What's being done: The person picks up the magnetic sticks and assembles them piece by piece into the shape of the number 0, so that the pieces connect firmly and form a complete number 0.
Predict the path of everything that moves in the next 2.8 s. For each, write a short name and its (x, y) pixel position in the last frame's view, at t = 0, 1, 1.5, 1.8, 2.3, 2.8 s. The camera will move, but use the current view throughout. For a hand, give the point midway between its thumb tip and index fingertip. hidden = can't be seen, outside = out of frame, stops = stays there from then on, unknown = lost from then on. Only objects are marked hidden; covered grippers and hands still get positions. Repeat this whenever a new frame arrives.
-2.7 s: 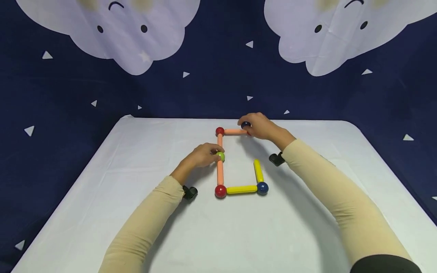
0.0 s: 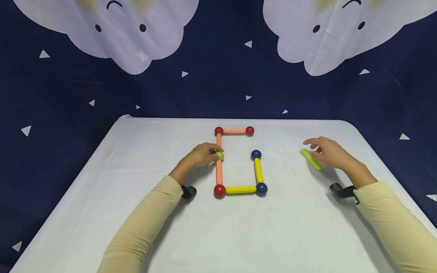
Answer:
lime green magnetic stick: (311, 159) (310, 160) (295, 151) (277, 142) (256, 135) (254, 139)
right hand: (308, 149) (310, 156) (293, 146) (277, 136) (257, 129) (255, 132)

